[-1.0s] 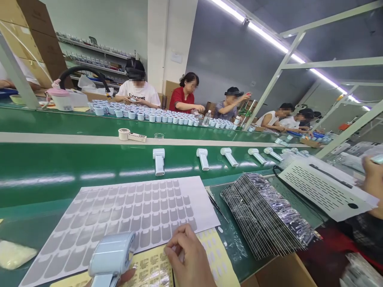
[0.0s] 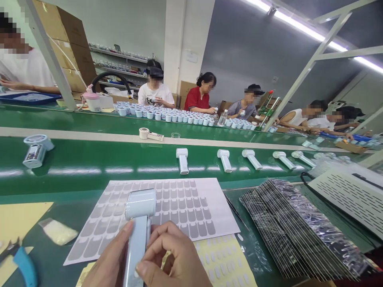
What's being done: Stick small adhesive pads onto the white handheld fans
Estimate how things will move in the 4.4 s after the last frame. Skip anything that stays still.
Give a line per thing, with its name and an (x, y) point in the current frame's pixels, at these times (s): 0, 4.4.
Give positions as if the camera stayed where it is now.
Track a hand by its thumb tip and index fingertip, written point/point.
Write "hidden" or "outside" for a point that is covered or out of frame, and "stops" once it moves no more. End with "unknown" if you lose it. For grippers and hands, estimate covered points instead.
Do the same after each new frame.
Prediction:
white handheld fan: (139, 231) (149, 158)
right hand: (137, 279)/(141, 278) (190, 254)/(191, 259)

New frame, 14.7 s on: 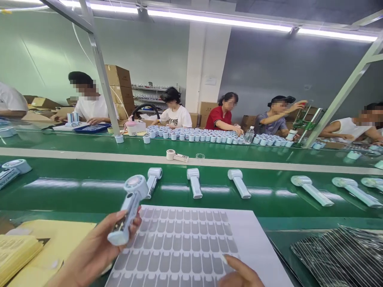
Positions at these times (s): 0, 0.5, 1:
white handheld fan: (129, 209) (160, 272) (160, 280)
left hand: (127, 218)/(135, 209) (169, 263)/(168, 258) (170, 269)/(169, 260)

